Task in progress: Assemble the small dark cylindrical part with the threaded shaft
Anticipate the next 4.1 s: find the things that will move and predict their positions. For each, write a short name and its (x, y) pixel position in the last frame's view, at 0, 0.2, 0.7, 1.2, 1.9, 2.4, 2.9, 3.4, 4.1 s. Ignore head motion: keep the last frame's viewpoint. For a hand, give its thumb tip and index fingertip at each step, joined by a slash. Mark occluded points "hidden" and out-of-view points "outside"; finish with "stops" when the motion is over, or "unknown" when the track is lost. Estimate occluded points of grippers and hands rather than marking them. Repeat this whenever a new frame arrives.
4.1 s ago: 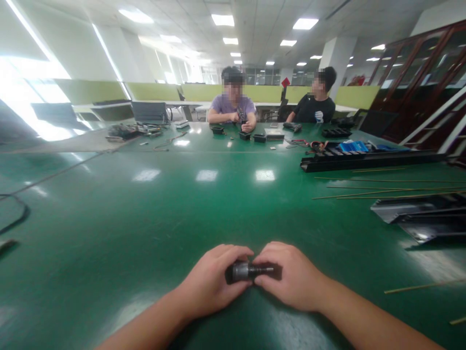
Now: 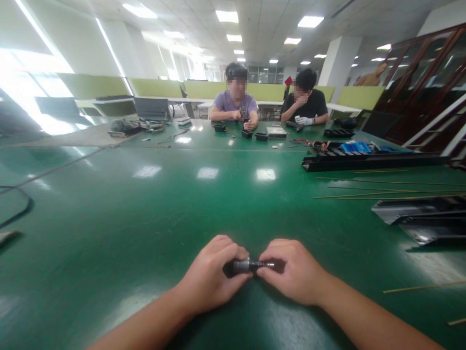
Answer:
dark cylindrical part with metal collar and threaded shaft: (248, 265) (247, 265) (245, 263) (244, 262) (242, 261) (242, 263) (242, 264) (239, 261) (238, 258)
left hand: (247, 271)/(246, 265) (247, 270)/(245, 265) (244, 268)/(242, 262) (242, 267)/(241, 260) (242, 266)/(240, 260) (241, 268)/(240, 262) (241, 270)/(241, 263) (239, 266)/(237, 259) (238, 263)/(237, 256)

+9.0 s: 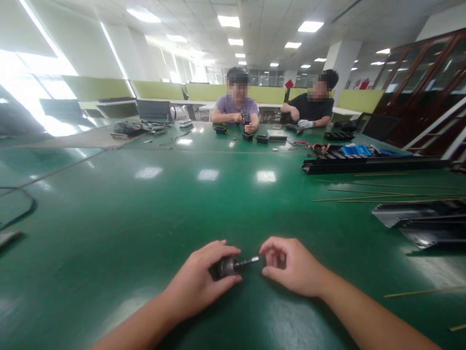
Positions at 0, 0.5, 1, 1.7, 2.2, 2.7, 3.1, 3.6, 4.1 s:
dark cylindrical part with metal collar and threaded shaft: (232, 265) (241, 268) (246, 274) (248, 275) (247, 275) (247, 274) (247, 273) (244, 268) (244, 269)
left hand: (236, 278)/(240, 256) (241, 279)/(242, 265) (247, 284)/(249, 269) (249, 285)/(253, 271) (248, 285)/(252, 271) (247, 283)/(250, 269) (247, 280)/(251, 268) (245, 276)/(247, 262) (244, 275)/(247, 261)
right hand: (265, 274)/(259, 259) (262, 286)/(253, 266) (261, 286)/(254, 272) (258, 283)/(253, 279) (259, 283)/(253, 279) (260, 282)/(254, 278) (261, 281)/(255, 276) (262, 275)/(257, 272) (262, 274)/(258, 272)

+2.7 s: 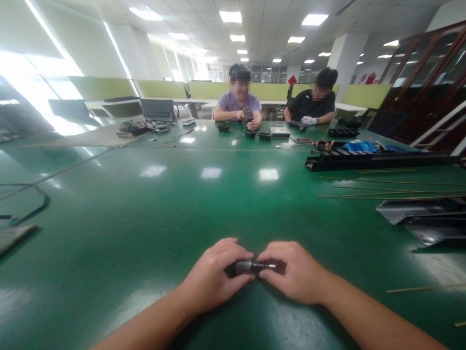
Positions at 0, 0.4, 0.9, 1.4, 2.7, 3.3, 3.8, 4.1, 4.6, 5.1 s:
dark cylindrical part with metal collar and threaded shaft: (250, 266) (250, 266) (247, 261) (247, 261) (243, 256) stops
left hand: (250, 275)/(253, 262) (250, 273)/(254, 261) (248, 269)/(250, 255) (247, 268)/(250, 255) (243, 263)/(246, 250) stops
right hand: (262, 275)/(257, 271) (264, 274)/(258, 269) (265, 268)/(260, 265) (264, 267)/(261, 265) (267, 262)/(262, 260) (265, 265)/(264, 262) (265, 262)/(264, 261) stops

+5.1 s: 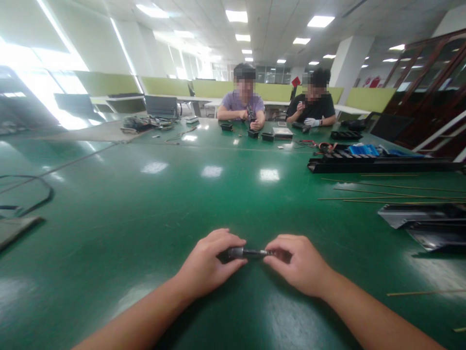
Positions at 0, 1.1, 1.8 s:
dark cylindrical part with metal collar and threaded shaft: (242, 253) (242, 252) (236, 245)

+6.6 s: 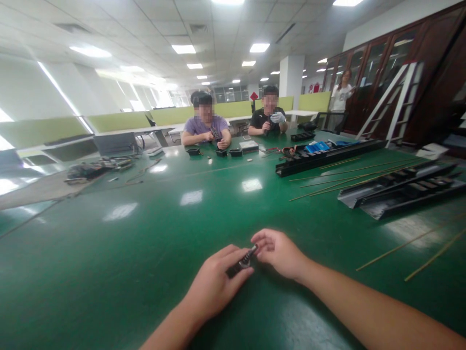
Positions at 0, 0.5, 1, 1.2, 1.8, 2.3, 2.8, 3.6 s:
dark cylindrical part with metal collar and threaded shaft: (242, 262) (244, 267) (245, 267) (245, 266) (246, 267) (247, 267) (248, 268) (248, 271)
left hand: (249, 269)/(256, 258) (248, 274)/(249, 263) (251, 274)/(253, 259) (249, 274)/(253, 259) (251, 274)/(250, 259) (251, 274)/(251, 263) (253, 276)/(253, 264) (255, 279)/(254, 268)
right hand: (257, 259)/(251, 244) (259, 271)/(250, 261) (255, 276)/(249, 263) (256, 274)/(249, 263) (257, 272)/(251, 270) (257, 273)/(252, 272) (257, 274)/(253, 272) (258, 278)/(255, 276)

